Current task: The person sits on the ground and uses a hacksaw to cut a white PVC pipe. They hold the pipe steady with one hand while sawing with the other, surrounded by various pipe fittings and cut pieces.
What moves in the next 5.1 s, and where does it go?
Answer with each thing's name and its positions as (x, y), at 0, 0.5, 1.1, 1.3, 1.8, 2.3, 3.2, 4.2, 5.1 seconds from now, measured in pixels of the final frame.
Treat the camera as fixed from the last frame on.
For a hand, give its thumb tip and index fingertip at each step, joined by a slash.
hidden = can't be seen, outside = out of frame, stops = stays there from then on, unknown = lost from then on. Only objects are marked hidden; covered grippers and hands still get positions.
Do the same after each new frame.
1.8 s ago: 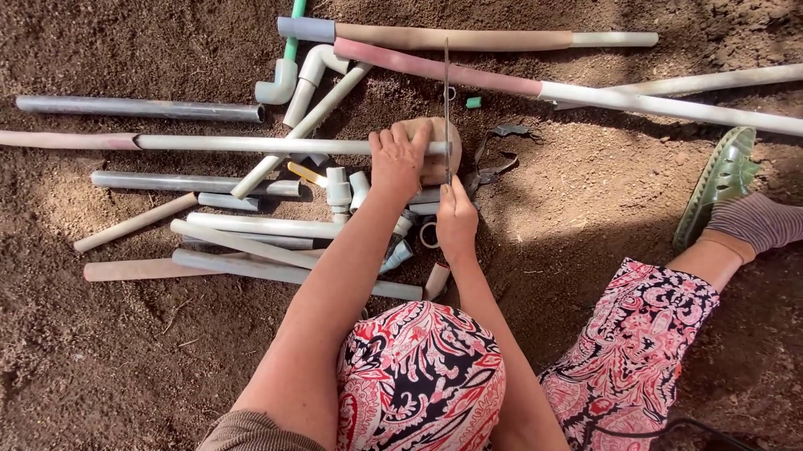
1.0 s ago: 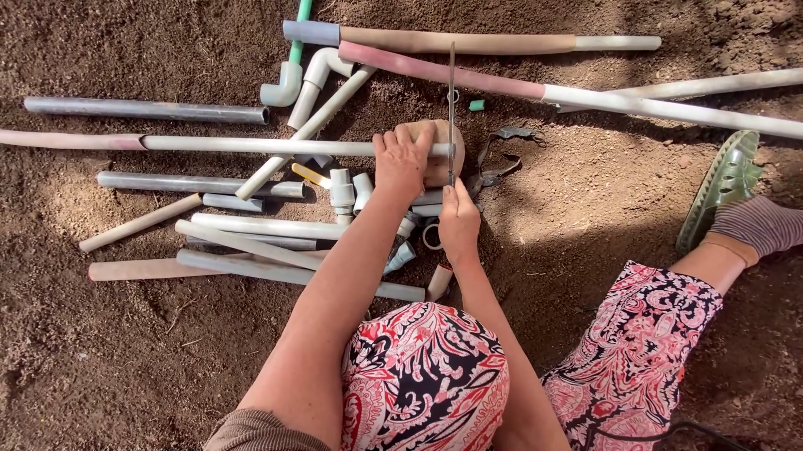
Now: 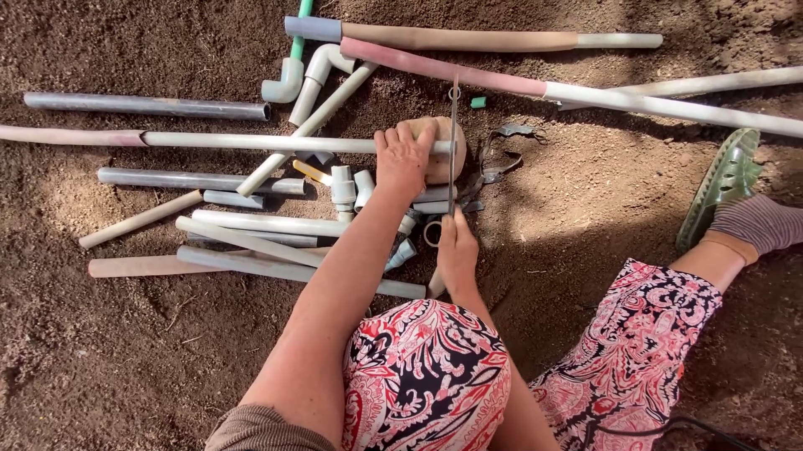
hacksaw blade with black handle: (453, 165) (454, 169) (453, 162) (452, 179) (453, 178) (453, 170) (453, 176) (452, 136) (454, 133)
right hand: (451, 216)/(458, 205) (454, 219)/(457, 210) (449, 215)/(457, 203) (448, 228)/(461, 218) (446, 234)/(457, 221) (448, 223)/(456, 211) (456, 228)/(450, 219) (451, 182)/(451, 182) (454, 186)/(454, 186)

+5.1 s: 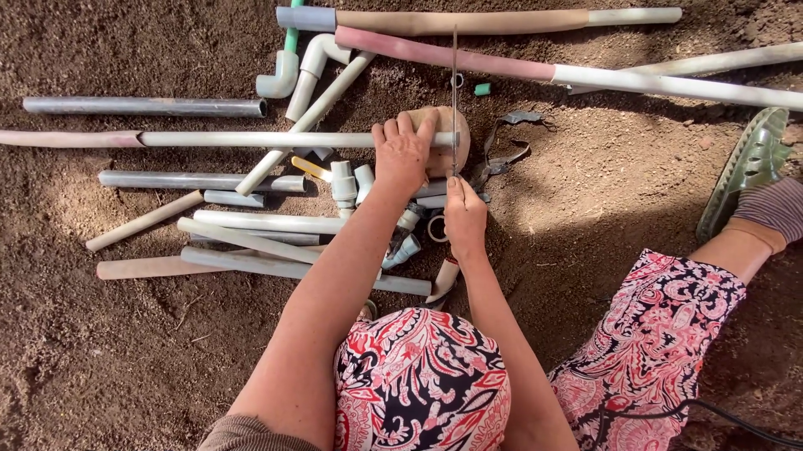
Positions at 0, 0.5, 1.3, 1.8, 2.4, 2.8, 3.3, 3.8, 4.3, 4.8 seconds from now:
hacksaw blade with black handle: (454, 123) (454, 175) (454, 174) (455, 174) (456, 173) (457, 173) (457, 173) (458, 176) (456, 175) (453, 183)
right hand: (455, 179)/(457, 178) (450, 235)/(449, 224) (455, 229)/(451, 218) (450, 226)/(447, 214) (451, 225)/(448, 213) (449, 227)/(446, 216) (451, 226)/(449, 214) (453, 227)/(436, 217) (454, 226)/(452, 217) (448, 231)/(447, 224)

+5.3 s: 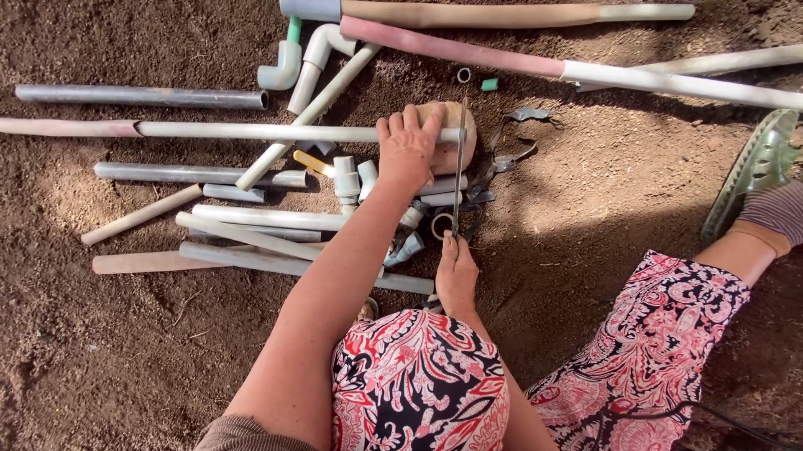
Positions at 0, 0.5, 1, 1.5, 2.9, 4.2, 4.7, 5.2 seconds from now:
hacksaw blade with black handle: (458, 183) (454, 185) (465, 134) (452, 180) (453, 172) (452, 172) (440, 165) (464, 180)
left hand: (429, 187)/(438, 111) (425, 185)/(432, 109) (422, 179)/(430, 109) (425, 181)/(432, 109) (425, 181)/(434, 108) (427, 183)/(434, 110) (414, 168)/(434, 112) (427, 178)/(428, 108)
right hand: (453, 235)/(452, 228) (445, 234)/(450, 231) (470, 195)/(468, 183) (451, 237)/(436, 232) (452, 225)/(441, 222) (442, 223)/(431, 222) (441, 220)/(424, 221) (454, 235)/(438, 233)

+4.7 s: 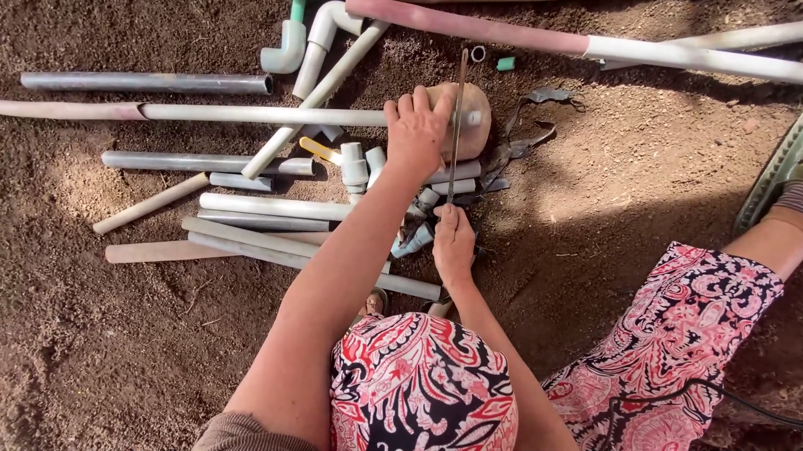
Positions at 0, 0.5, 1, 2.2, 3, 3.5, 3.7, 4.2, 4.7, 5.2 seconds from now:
hacksaw blade with black handle: (454, 150) (480, 167) (467, 179) (471, 162) (474, 169) (469, 181) (474, 143) (474, 167) (470, 171) (471, 161)
left hand: (427, 155)/(449, 95) (440, 165)/(443, 90) (437, 167)/(440, 90) stops
right hand: (455, 209)/(437, 210) (469, 225)/(451, 223) (467, 231)/(454, 229) (464, 213)/(470, 213) (463, 216)/(475, 219) (464, 221)/(478, 225) (466, 186)/(479, 193) (465, 213)/(476, 218) (459, 217)/(472, 221) (460, 205)/(476, 208)

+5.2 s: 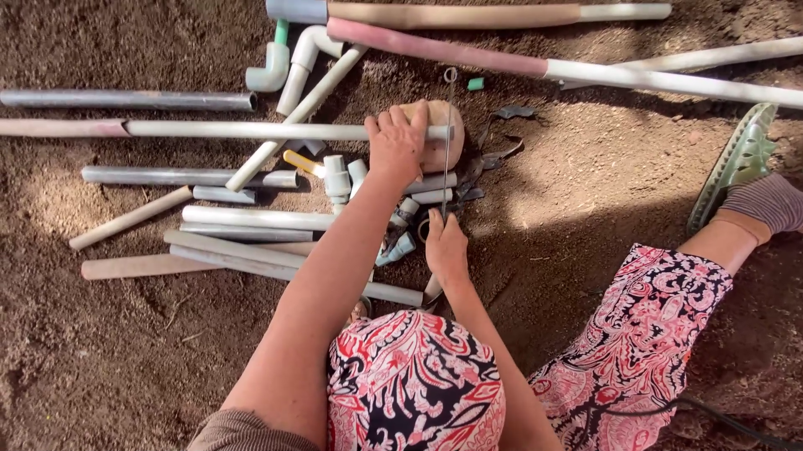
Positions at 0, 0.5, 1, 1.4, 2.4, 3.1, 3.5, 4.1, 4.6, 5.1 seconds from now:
hacksaw blade with black handle: (447, 169) (445, 174) (447, 165) (444, 191) (443, 192) (430, 180) (430, 180) (430, 180) (435, 185) (507, 182)
long white PVC pipe with pale pink sleeve: (225, 130) (226, 129) (226, 129) (224, 130) (225, 129) (223, 129) (224, 128) (228, 126) (228, 131) (257, 159)
left hand: (412, 178)/(417, 107) (419, 181)/(420, 103) (413, 181)/(418, 106) (416, 175)/(419, 105) (420, 179)/(420, 104) (405, 157)/(419, 107) (403, 153)/(421, 101) (407, 149)/(421, 100) (412, 174)/(419, 105) (471, 169)/(453, 141)
right hand: (438, 210)/(453, 214) (431, 218)/(440, 221) (440, 207)/(447, 213) (432, 229)/(440, 232) (430, 232)/(435, 235) (445, 211)/(447, 210) (455, 159)/(449, 128) (452, 179)/(461, 174) (435, 240)/(447, 226) (480, 244)/(477, 239)

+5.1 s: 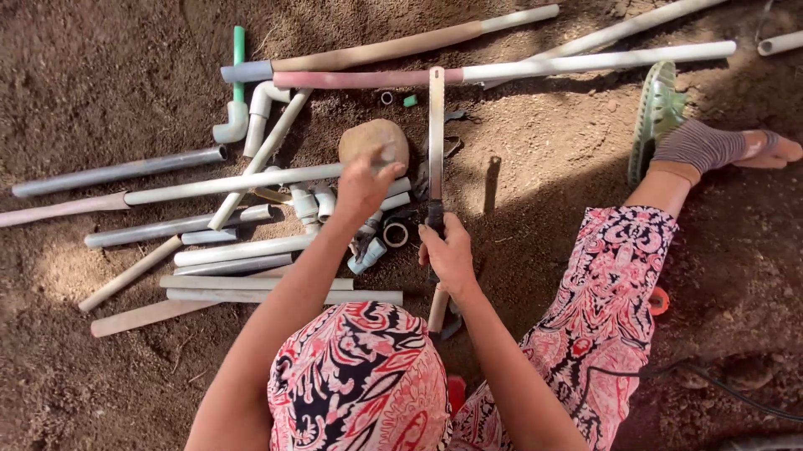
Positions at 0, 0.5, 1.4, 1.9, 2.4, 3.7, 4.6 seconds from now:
hacksaw blade with black handle: (435, 169) (413, 178) (399, 178) (392, 182) (391, 175) (384, 156) (386, 171)
long white PVC pipe with pale pink sleeve: (213, 187) (211, 185) (204, 172) (196, 171) (189, 172) stops
left hand: (405, 166)/(386, 147) (415, 205)/(416, 208) (374, 156)/(370, 145) stops
right hand: (424, 227)/(424, 224) (414, 239)/(401, 243) (417, 228)/(414, 215) (408, 227)/(406, 216) (404, 218)/(405, 206) (391, 194)/(397, 183) (394, 216)/(401, 203)

